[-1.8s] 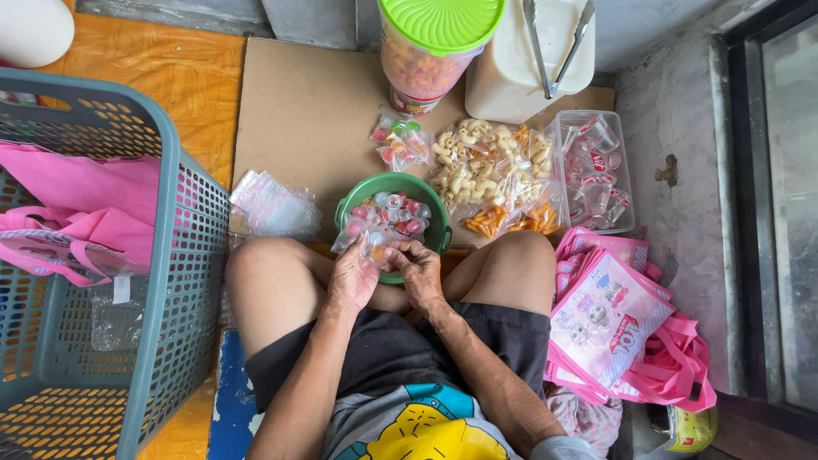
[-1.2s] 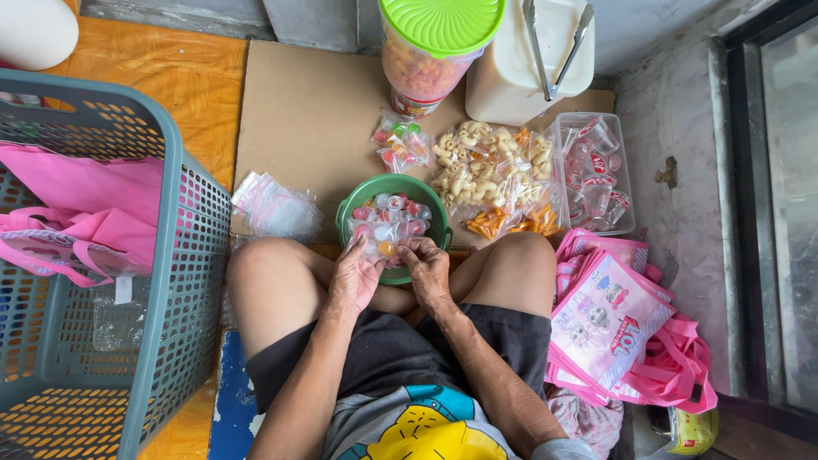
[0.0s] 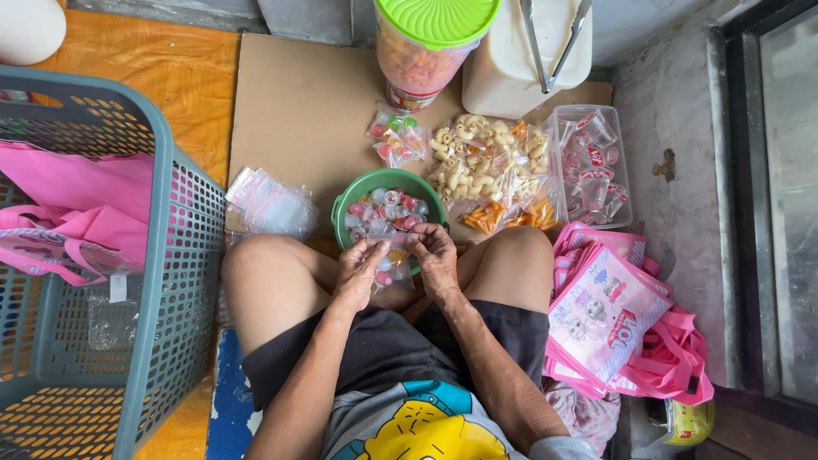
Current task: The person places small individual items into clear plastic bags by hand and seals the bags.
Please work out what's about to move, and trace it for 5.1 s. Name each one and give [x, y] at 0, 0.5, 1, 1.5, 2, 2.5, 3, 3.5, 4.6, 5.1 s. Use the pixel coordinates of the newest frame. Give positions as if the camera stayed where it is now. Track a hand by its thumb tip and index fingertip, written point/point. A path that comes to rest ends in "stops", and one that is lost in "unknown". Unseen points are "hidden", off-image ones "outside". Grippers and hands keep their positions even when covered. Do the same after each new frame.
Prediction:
clear plastic bag of jelly cups: [392, 264] [393, 264] [394, 266] [395, 269] [394, 269] [399, 259] [409, 256] [398, 267] [389, 263] [389, 263]
left hand: [388, 241]/[389, 242] [394, 241]/[394, 242] [398, 245]/[399, 247] [394, 249]/[394, 249] [394, 249]/[391, 248] [380, 243]/[377, 243] [404, 256]/[396, 240] [395, 245]/[399, 252] [379, 224]/[383, 237] [387, 230]/[385, 244]
right hand: [408, 239]/[414, 229] [403, 243]/[414, 230] [401, 245]/[412, 232] [399, 249]/[411, 236] [402, 249]/[413, 236] [417, 240]/[430, 231] [423, 243]/[434, 234] [408, 247]/[419, 239] [402, 233]/[402, 245] [398, 240]/[400, 252]

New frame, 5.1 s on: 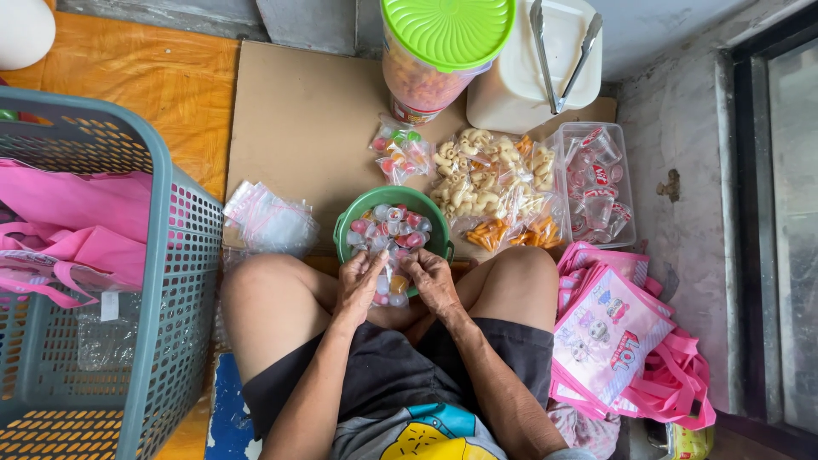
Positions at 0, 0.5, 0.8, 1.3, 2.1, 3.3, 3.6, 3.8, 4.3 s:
clear plastic bag of jelly cups: [391, 281] [389, 284] [406, 248] [398, 226] [369, 137] stops
clear plastic bag: hidden hidden hidden hidden hidden [302, 217] [357, 253] [374, 265] [379, 266]
left hand: [391, 251]/[388, 265] [380, 249]/[388, 253] [339, 240]/[359, 241] [338, 238]/[339, 235] [285, 228]/[276, 215] [295, 200]/[289, 212] [341, 235]/[339, 268] [364, 251]/[357, 278] [371, 265]/[356, 273]
right hand: [402, 260]/[403, 273] [401, 260]/[401, 271] [426, 230]/[422, 239] [416, 212]/[413, 209] [399, 301]/[402, 285] [395, 288]/[399, 274] [373, 285]/[375, 273] [393, 287]/[387, 291] [390, 287]/[389, 298]

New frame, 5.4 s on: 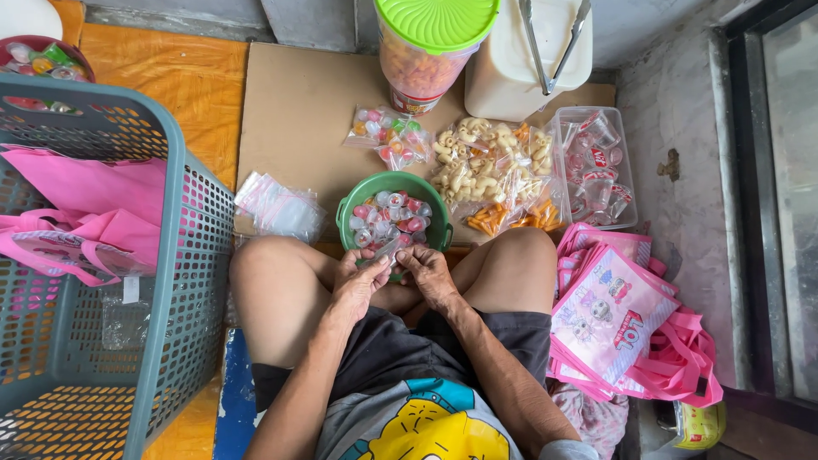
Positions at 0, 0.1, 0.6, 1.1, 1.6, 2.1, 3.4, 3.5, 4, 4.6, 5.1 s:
clear plastic bag: [382, 256] [382, 256] [381, 255] [384, 252] [385, 261] [388, 264] [396, 256] [394, 252] [341, 249] [340, 248] [347, 246]
left hand: [389, 256]/[374, 253] [388, 256]/[374, 254] [388, 255]/[376, 256] [388, 257]/[357, 247] [386, 264]/[374, 254] [384, 269]/[383, 269] [386, 251]/[375, 248] [381, 245]/[361, 248] [348, 235]/[360, 234] [335, 231]/[350, 238] [339, 229]/[353, 236]
right hand: [396, 254]/[394, 261] [396, 254]/[393, 260] [398, 255]/[394, 259] [395, 256]/[398, 260] [393, 261]/[396, 267] [395, 266]/[396, 268] [412, 253]/[405, 242] [414, 245]/[411, 232] [373, 265]/[377, 249] [395, 215]/[400, 209] [379, 255]/[385, 251]

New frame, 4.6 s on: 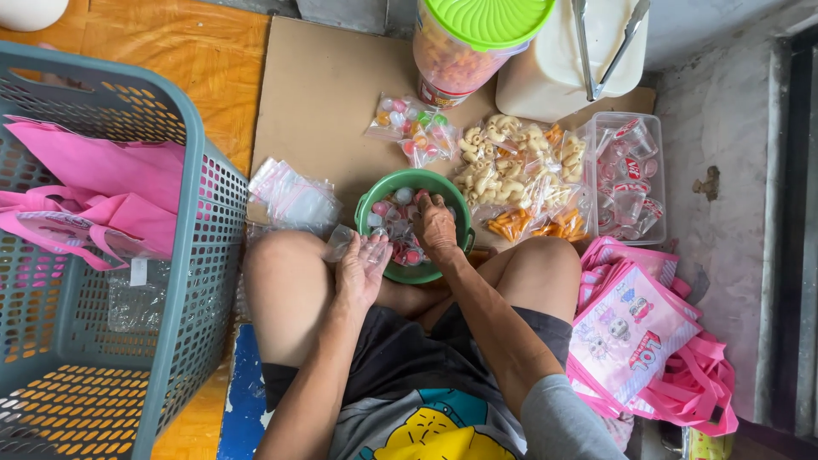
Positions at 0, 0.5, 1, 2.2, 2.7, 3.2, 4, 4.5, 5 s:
clear plastic bag: [357, 247] [364, 245] [360, 245] [370, 237] [364, 240] [362, 239] [376, 238] stops
white jelly cup: hidden [390, 258] [375, 252] hidden hidden hidden hidden hidden hidden
left hand: [353, 229]/[368, 236] [357, 227]/[371, 234] [369, 229]/[377, 228] [391, 231]/[388, 222] [383, 230]/[381, 221] [375, 228]/[378, 221] [392, 228]/[394, 219] [388, 227]/[390, 213] [396, 235]/[395, 214]
right hand: [414, 214]/[420, 208] [398, 258]/[404, 254] [422, 246]/[422, 238] [397, 260]/[393, 252] [419, 253]/[422, 249] [428, 251]/[434, 251] [413, 247]/[412, 248] [405, 249]/[405, 242] [402, 251]/[404, 235]

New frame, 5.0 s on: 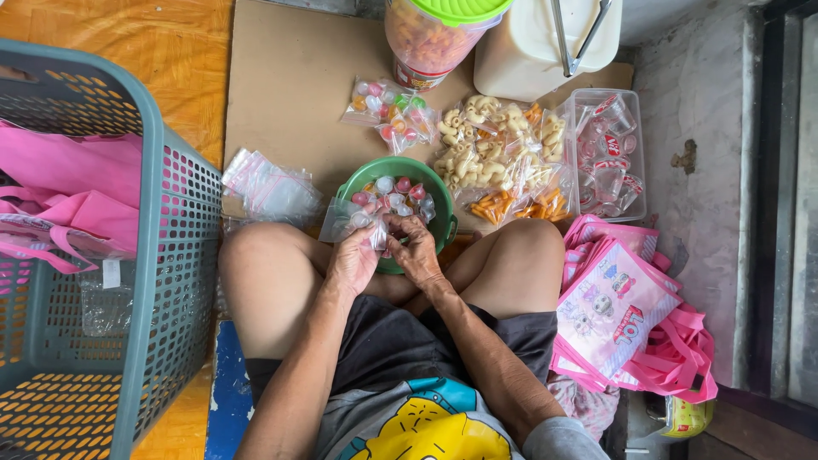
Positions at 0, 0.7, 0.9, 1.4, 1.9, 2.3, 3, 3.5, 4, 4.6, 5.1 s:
clear plastic bag: [354, 226] [342, 226] [344, 225] [342, 225] [348, 226] [346, 226] [342, 223] [342, 224] [346, 226] [350, 224] [372, 227]
green jelly cup: hidden hidden hidden hidden hidden hidden hidden hidden [395, 240] [374, 240] [385, 237]
left hand: [377, 221]/[375, 200] [360, 219]/[359, 202] [362, 222]/[360, 204] [360, 219]/[358, 201] [375, 222]/[369, 201] [374, 221]/[367, 203] [355, 215]/[356, 198] [340, 210]/[355, 198] [351, 214]/[363, 202] [373, 220]/[372, 200] [375, 220]/[371, 207]
right hand: [384, 237]/[386, 221] [384, 246]/[393, 235] [373, 252]/[393, 240] [362, 263]/[372, 247] [378, 242]/[385, 232] [386, 226]/[386, 219] [398, 248]/[397, 242] [407, 250]/[407, 248] [387, 250]/[392, 234] [378, 239]/[382, 233] [398, 236]/[398, 232]

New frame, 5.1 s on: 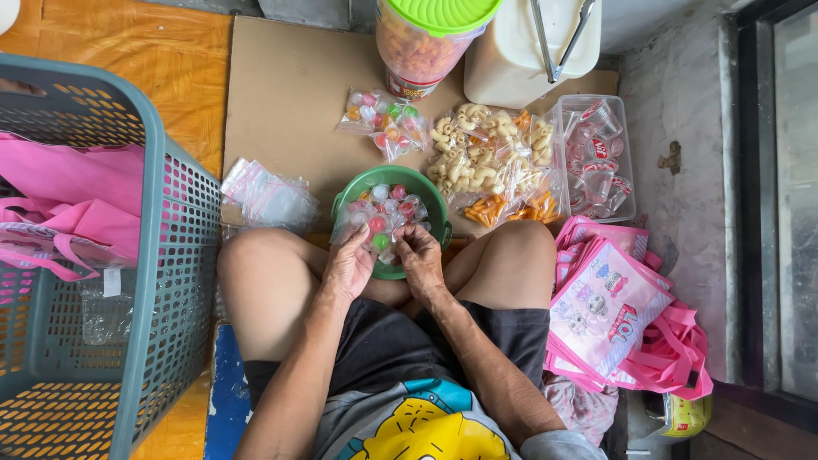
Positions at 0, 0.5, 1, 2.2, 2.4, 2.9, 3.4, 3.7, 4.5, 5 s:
clear plastic bag: [367, 231] [366, 231] [369, 230] [385, 258] [384, 257] [385, 257] [387, 258] [388, 259] [386, 265] [390, 257]
green jelly cup: [380, 240] [372, 242] hidden [389, 253] [388, 252] [392, 255] [393, 256] [393, 257] [391, 264] [399, 260]
left hand: [370, 223]/[366, 211] [375, 227]/[368, 213] [386, 235]/[376, 217] [384, 232]/[386, 232] [383, 233]/[383, 232] [389, 235]/[388, 231] [392, 236]/[390, 233] [392, 237]/[390, 234] [389, 242]/[388, 240] [379, 233]/[378, 237]
right hand: [393, 240]/[392, 235] [382, 244]/[385, 241] [383, 245]/[384, 250] [399, 235]/[406, 226] [402, 231]/[401, 232] [406, 231]/[401, 240] [399, 237]/[396, 241] [392, 238]/[390, 239] [389, 244]/[389, 247] [403, 235]/[400, 241]

